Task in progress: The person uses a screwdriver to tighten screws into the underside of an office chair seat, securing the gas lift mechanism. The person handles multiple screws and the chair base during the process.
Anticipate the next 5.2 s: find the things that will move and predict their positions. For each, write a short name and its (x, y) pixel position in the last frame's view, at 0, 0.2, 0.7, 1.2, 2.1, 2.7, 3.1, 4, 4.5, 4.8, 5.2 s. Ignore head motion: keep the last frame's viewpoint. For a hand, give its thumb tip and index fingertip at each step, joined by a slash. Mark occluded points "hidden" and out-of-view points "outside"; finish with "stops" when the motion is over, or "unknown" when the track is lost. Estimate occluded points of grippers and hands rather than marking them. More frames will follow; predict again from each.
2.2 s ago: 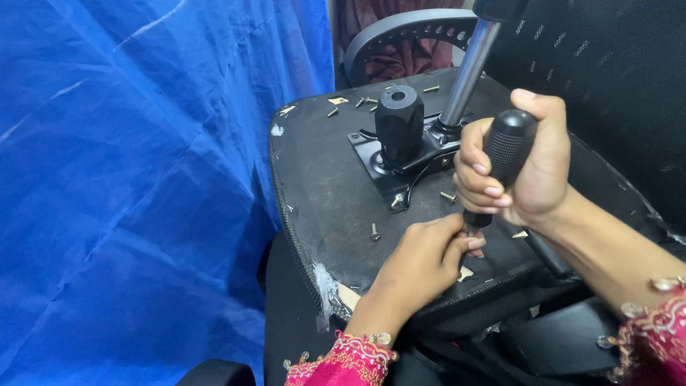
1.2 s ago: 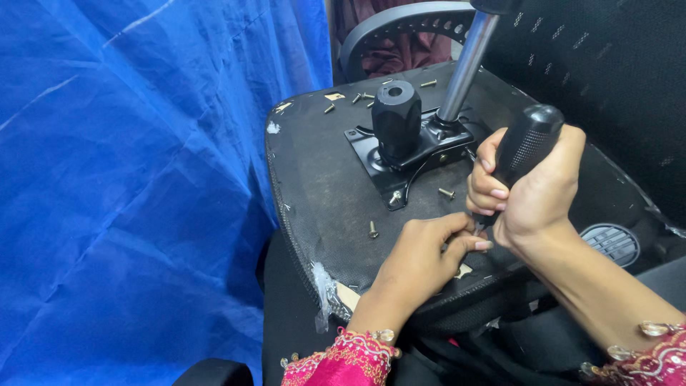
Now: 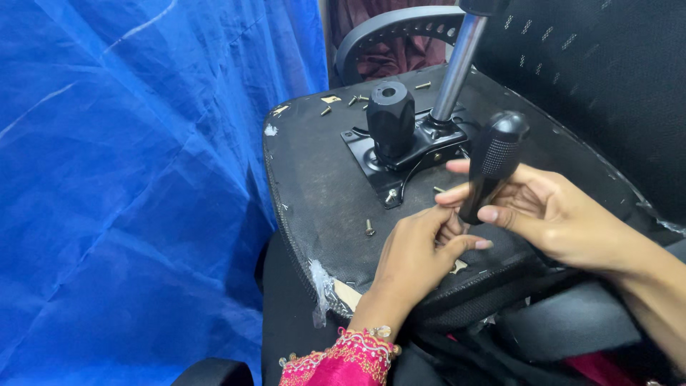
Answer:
black-handled screwdriver: (485, 180) (485, 177) (493, 175) (492, 173) (479, 170) (487, 172) (492, 170) (477, 169) (485, 166) (491, 166) (521, 172)
left hand: (481, 245)/(455, 243) (481, 240)/(448, 241) (476, 225)/(478, 203) (479, 225)/(471, 217) (480, 218)/(461, 208) (487, 220)/(458, 219) (475, 219)/(475, 204) (475, 216)/(472, 212) (484, 221)/(481, 193) (481, 217)/(479, 202) (504, 226)/(475, 209)
right hand: (480, 215)/(451, 174) (472, 213)/(458, 181) (488, 202)/(476, 169) (476, 209)/(465, 181) (488, 194)/(474, 167) (478, 208)/(466, 174) (477, 210)/(469, 178) (470, 217)/(451, 181) (475, 201)/(471, 155) (481, 204)/(477, 165) (480, 202)/(478, 149)

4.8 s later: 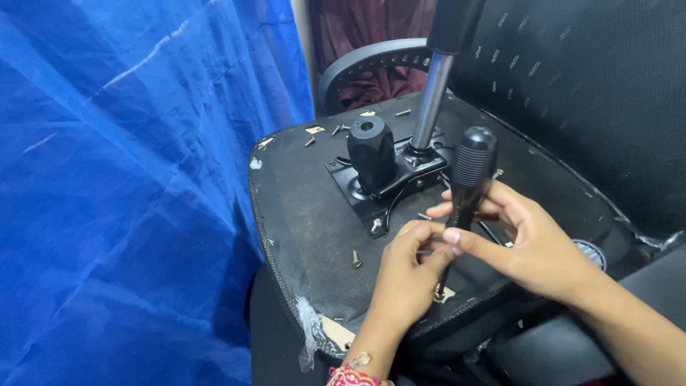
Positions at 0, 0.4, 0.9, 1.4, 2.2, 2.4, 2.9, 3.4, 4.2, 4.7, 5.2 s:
black-handled screwdriver: (464, 200) (492, 205) (483, 201) (479, 196) (483, 202) (476, 202) (480, 203) (461, 199) (461, 200) (477, 202) (472, 202)
left hand: (459, 250)/(457, 235) (482, 259)/(454, 242) (466, 249)/(461, 236) (475, 250)/(465, 237) (475, 250)/(455, 245) (473, 251)/(469, 231) (473, 254)/(452, 250) (460, 250)/(461, 236) (461, 247)/(451, 240) (473, 251)/(452, 250) (474, 245)/(470, 230)
right hand: (457, 239)/(451, 200) (456, 236)/(451, 184) (455, 242)/(452, 211) (459, 238)/(461, 200) (461, 241)/(458, 213) (461, 247)/(459, 200) (455, 243)/(451, 217) (462, 235)/(448, 199) (456, 238)/(453, 214) (461, 233)/(463, 205) (456, 236)/(457, 216)

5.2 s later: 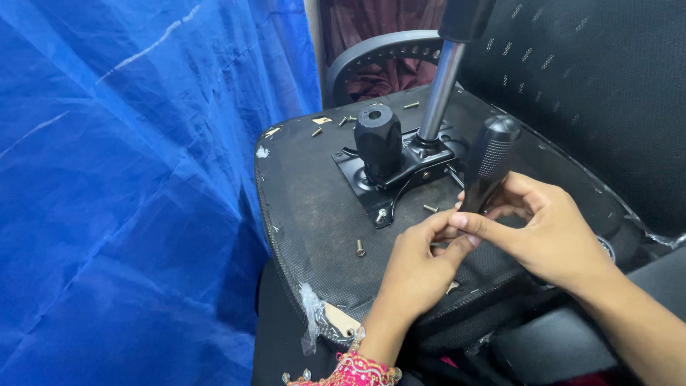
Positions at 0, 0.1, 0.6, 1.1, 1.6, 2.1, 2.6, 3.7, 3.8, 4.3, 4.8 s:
black-handled screwdriver: (479, 190) (483, 187) (483, 189) (489, 192) (491, 195) (490, 197) (481, 198) (464, 198) (467, 197) (476, 204) (472, 198)
left hand: (480, 233)/(477, 218) (480, 240)/(476, 235) (477, 240)/(467, 236) (479, 242)/(473, 228) (474, 250)/(465, 231) (472, 246)/(467, 238) (467, 250)/(469, 239) (458, 247)/(464, 234) (459, 244)/(466, 235) (471, 251)/(467, 221) (465, 242)/(464, 231)
right hand: (462, 224)/(463, 204) (467, 219)/(466, 199) (471, 214)/(461, 201) (471, 221)/(473, 202) (473, 226)/(458, 196) (462, 241)/(446, 210) (470, 233)/(450, 181) (472, 236)/(454, 203) (471, 241)/(455, 203) (473, 237)/(462, 183) (458, 245)/(451, 209)

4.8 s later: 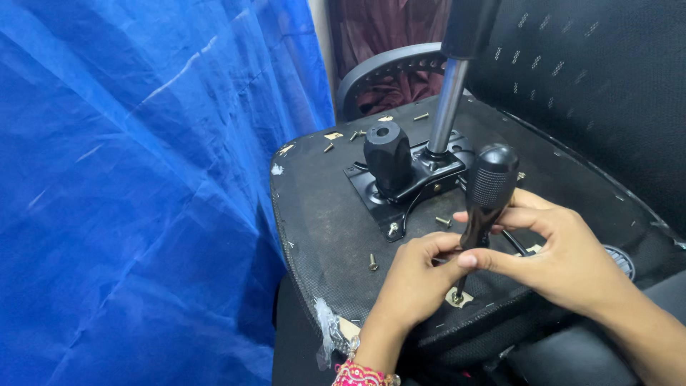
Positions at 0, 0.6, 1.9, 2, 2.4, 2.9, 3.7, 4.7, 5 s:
left hand: (476, 258)/(476, 247) (482, 270)/(486, 262) (479, 264)/(482, 250) (480, 271)/(479, 256) (488, 265)/(473, 254) (485, 264)/(471, 255) (476, 262)/(471, 252) (477, 269)/(483, 255) (469, 268)/(463, 249)
right hand: (468, 262)/(461, 225) (471, 263)/(457, 231) (471, 260)/(467, 204) (477, 256)/(471, 223) (481, 244)/(471, 213) (474, 257)/(464, 225) (470, 257)/(460, 226) (477, 261)/(467, 229) (465, 278)/(454, 231)

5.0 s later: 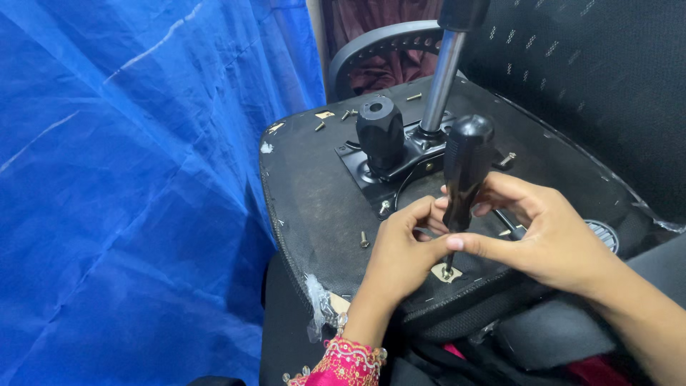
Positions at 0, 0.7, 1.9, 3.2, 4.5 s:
black-handled screwdriver: (462, 188) (466, 185) (471, 177) (479, 182) (471, 178)
left hand: (460, 240)/(454, 221) (466, 237)/(470, 223) (468, 226)/(464, 224) (469, 232)/(453, 232) (464, 230)/(459, 221)
right hand: (457, 248)/(446, 202) (470, 228)/(461, 185) (459, 226)/(453, 188) (463, 228)/(457, 190) (466, 220)/(456, 189)

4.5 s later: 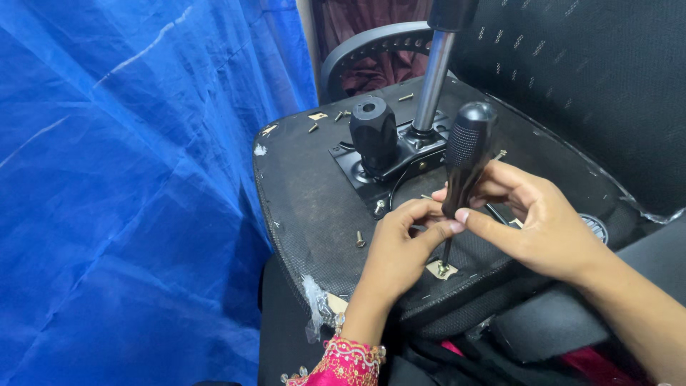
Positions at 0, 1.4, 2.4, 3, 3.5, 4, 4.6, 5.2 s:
left hand: (458, 227)/(453, 218) (468, 230)/(449, 222) (470, 234)/(458, 221) (462, 243)/(457, 227) (466, 242)/(448, 239) (457, 241)/(454, 235) stops
right hand: (459, 217)/(448, 187) (458, 219)/(448, 176) (462, 210)/(452, 168) (454, 221)/(450, 176) (457, 222)/(455, 182) (456, 220)/(451, 186) stops

